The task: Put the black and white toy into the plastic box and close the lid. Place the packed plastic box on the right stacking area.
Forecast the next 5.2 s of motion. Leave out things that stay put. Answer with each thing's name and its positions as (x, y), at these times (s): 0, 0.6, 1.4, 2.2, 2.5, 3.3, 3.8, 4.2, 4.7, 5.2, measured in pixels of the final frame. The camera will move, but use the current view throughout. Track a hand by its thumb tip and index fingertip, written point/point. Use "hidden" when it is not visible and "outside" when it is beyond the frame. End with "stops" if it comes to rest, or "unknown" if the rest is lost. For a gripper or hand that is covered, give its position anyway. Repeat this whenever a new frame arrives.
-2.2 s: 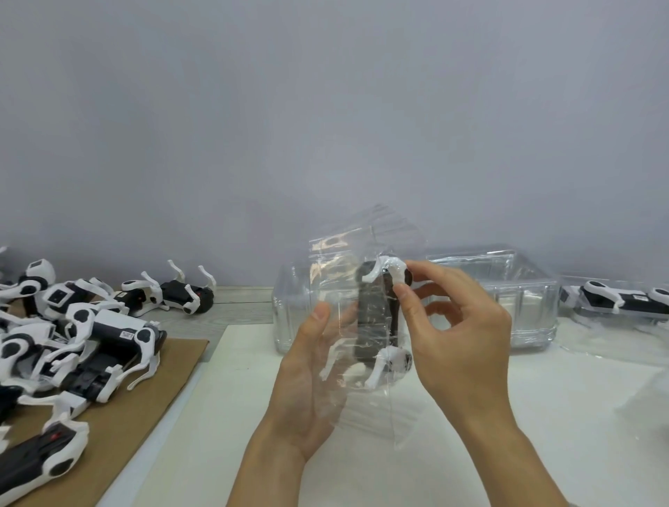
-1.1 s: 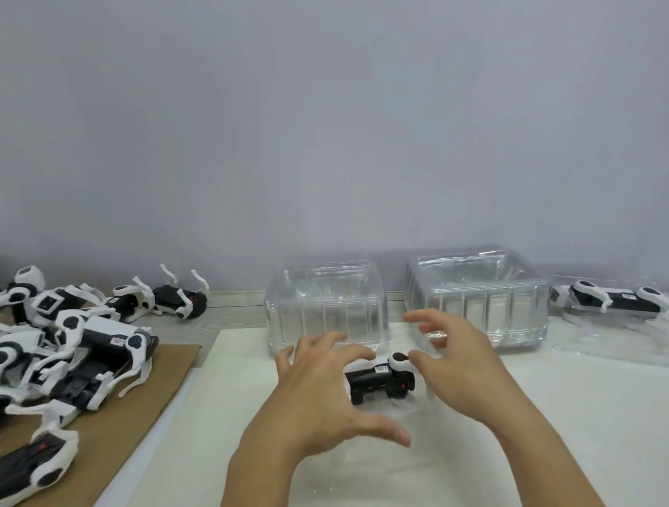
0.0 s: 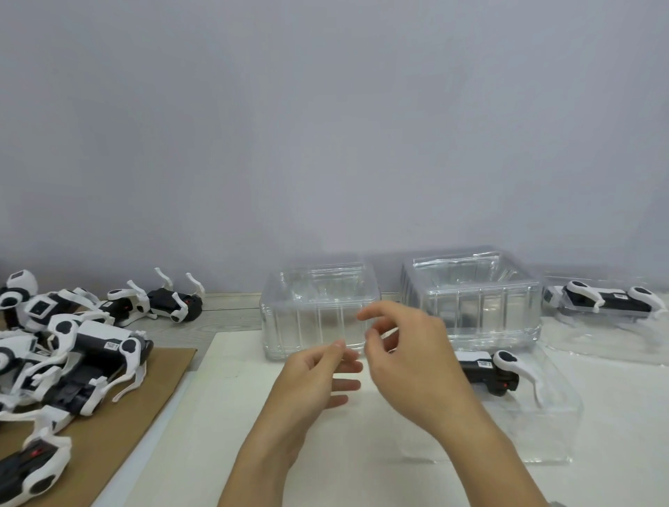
stack of clear plastic trays: (320, 309) (320, 309) (320, 309) (301, 313) (302, 315) (321, 302) (309, 300) (315, 299) stops
left hand: (338, 340)/(361, 358) (323, 349)/(340, 352) (308, 345)/(316, 341) (292, 347)/(274, 334) (300, 320)/(283, 340) (309, 323)/(313, 317) (301, 321)/(307, 315) (303, 315)/(312, 313) (321, 314)/(317, 299) (308, 322)/(313, 308)
right hand: (369, 328)/(351, 319) (390, 346)/(380, 321) (426, 335)/(409, 317) (321, 312)/(307, 297) (329, 300)/(321, 288) (351, 311)/(347, 298) (343, 310)/(340, 297) (351, 306)/(347, 293) (361, 304)/(355, 292) (358, 308)/(355, 293)

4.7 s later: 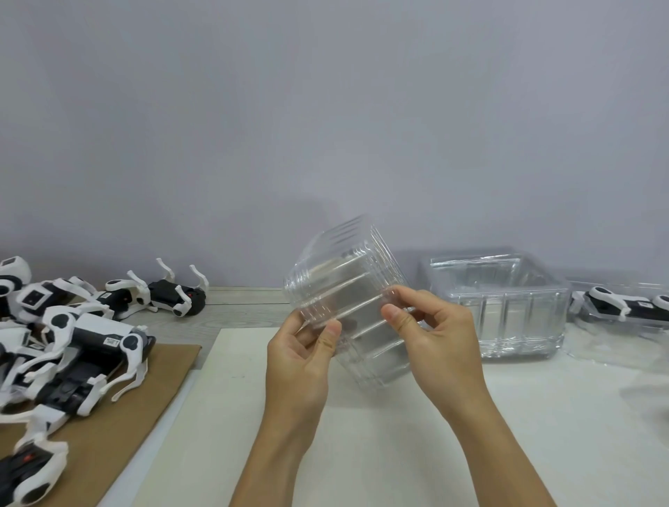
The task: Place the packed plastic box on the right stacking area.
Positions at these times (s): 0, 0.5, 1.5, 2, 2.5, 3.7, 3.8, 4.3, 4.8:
stack of clear plastic trays: (352, 300) (347, 302) (336, 313) (337, 305) stops
clear plastic blister tray: hidden hidden (442, 233) (453, 245) (480, 227) (341, 408) (351, 411) stops
black and white robot dog toy: (99, 335) (99, 335) (99, 335) (99, 335) (99, 335) (99, 335) (99, 335) (99, 335) (126, 355)
left hand: (341, 316)/(336, 300) (325, 323)/(331, 309) (301, 342)/(315, 350) (306, 334)/(271, 332) (337, 343)/(329, 340) (307, 324)/(322, 317) (313, 328)/(320, 323) (172, 355)/(119, 346) (145, 355)/(136, 346)
right hand: (383, 306)/(379, 293) (380, 310)/(377, 294) (460, 243)/(465, 223) (484, 240)/(476, 222) (537, 234)/(511, 226) (348, 394)/(355, 371) (355, 396)/(362, 369) (368, 376)/(368, 357) (369, 371)/(367, 353)

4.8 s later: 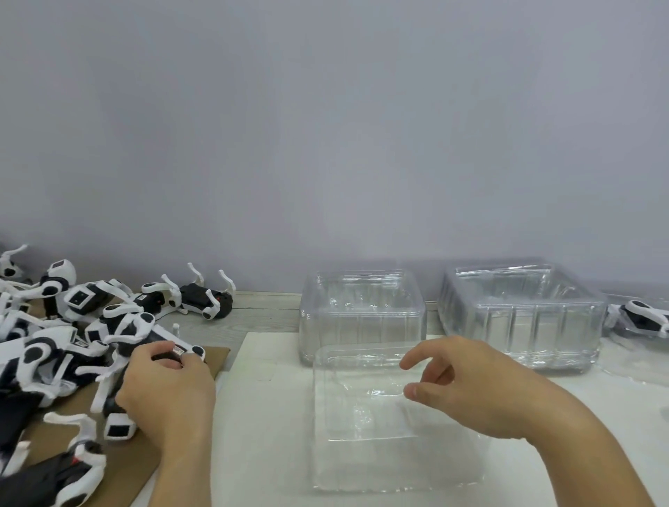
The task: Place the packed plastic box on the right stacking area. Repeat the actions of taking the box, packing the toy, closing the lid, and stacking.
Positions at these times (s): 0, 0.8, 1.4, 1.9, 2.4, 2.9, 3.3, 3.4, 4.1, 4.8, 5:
black and white robot dog toy: (162, 355) (222, 340) (308, 299) (395, 303) (386, 308) (386, 315) (408, 309) (404, 319) (376, 369) stops
black and white robot dog toy: (117, 395) (149, 401) (185, 401) stops
left hand: (180, 356)/(172, 347) (200, 305)/(210, 289) (256, 252)/(246, 231) (369, 296)/(395, 296) (336, 286)/(352, 270) (350, 305)/(359, 286) (322, 305)/(332, 293) (298, 338)/(323, 313) (317, 348)/(343, 351) (318, 344)/(345, 346) (318, 342)/(346, 343)
right hand: (397, 380)/(394, 362) (394, 360)/(388, 347) (366, 295)/(331, 316) (419, 276)/(403, 291) (422, 281)/(393, 302) (374, 337)/(379, 299) (413, 320)/(393, 293) (410, 329)/(388, 307) (376, 374)/(360, 349) (383, 371)/(366, 348) (387, 374)/(369, 348)

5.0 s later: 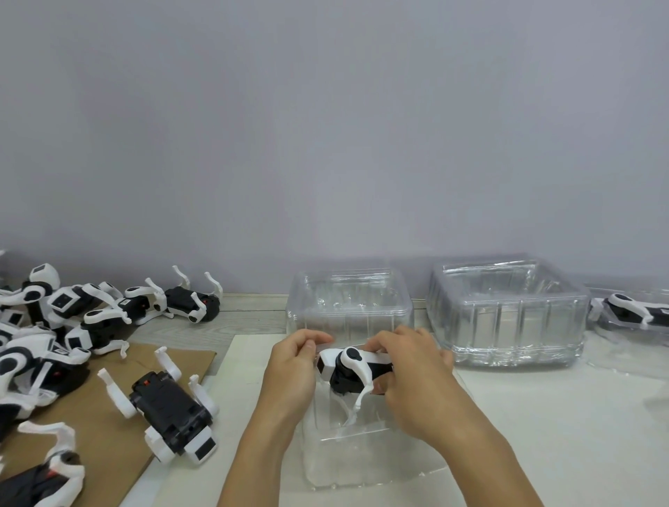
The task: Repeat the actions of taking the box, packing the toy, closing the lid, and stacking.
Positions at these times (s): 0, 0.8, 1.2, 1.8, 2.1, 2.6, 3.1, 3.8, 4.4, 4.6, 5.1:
black and white robot dog toy: (366, 368) (367, 374) (368, 374) (368, 381) (366, 380) (364, 382) (346, 382) (368, 386) (378, 380) (378, 381) (375, 389)
left hand: (305, 343)/(334, 344) (327, 347)/(339, 341) (328, 348)/(339, 339) (331, 366)/(338, 342) (328, 373)/(339, 344) (328, 374)/(339, 344) (325, 376)/(341, 346) (328, 373)/(340, 345) (334, 367)/(341, 347) (333, 368)/(340, 345) (329, 367)/(345, 344)
right hand: (375, 374)/(356, 347) (373, 375)/(354, 352) (372, 375)/(352, 352) (374, 385)/(351, 362) (371, 385)/(351, 360) (338, 386)/(339, 344) (331, 373)/(340, 387) (363, 360)/(357, 345) (400, 360)/(405, 353) (404, 368)/(410, 362) (363, 360)/(369, 345)

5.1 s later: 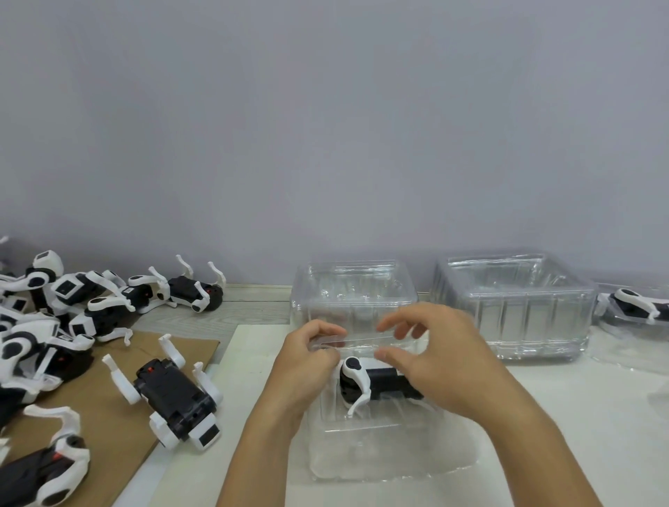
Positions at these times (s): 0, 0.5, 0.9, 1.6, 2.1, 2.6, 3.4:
clear plastic blister tray: (387, 410) (384, 416) (389, 411) (395, 413) (403, 408) (423, 320) (405, 281)
black and white robot dog toy: (378, 379) (366, 380) (385, 380) (396, 379) (402, 382) (410, 306) (383, 282)
left hand: (332, 357)/(349, 335) (337, 339)/(352, 338) (337, 336)/(352, 336) (437, 410)/(406, 354) (436, 432)/(410, 354) (453, 393)/(427, 293) (428, 353)/(394, 274)
right hand: (368, 349)/(374, 334) (336, 377)/(340, 363) (401, 354)/(403, 350) (417, 333)/(419, 339) (417, 330)/(418, 320) (442, 293)/(459, 241) (518, 247)/(492, 222)

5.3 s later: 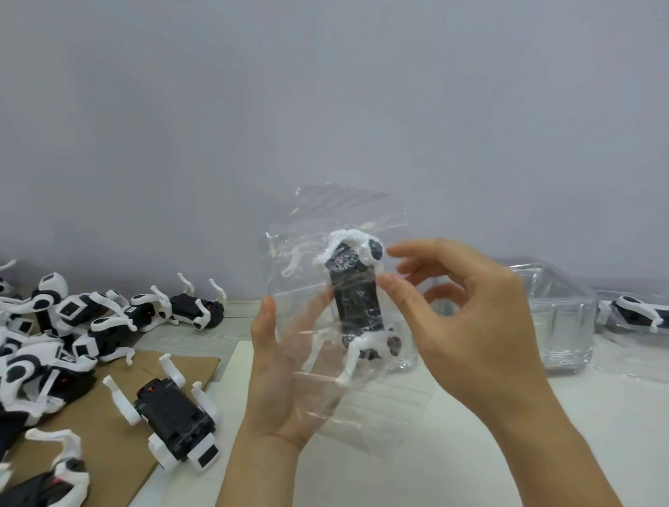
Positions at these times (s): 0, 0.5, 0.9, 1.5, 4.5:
clear plastic blister tray: (345, 319) (359, 328) (371, 339) (390, 357) hidden
black and white robot dog toy: (355, 298) (374, 309) (378, 313) (383, 342) hidden
left hand: (282, 299)/(347, 293) (306, 304)/(364, 297) unknown
right hand: (377, 277)/(383, 255) (379, 272)/(387, 246) (391, 274)/(400, 258) (499, 259)/(465, 284) unknown

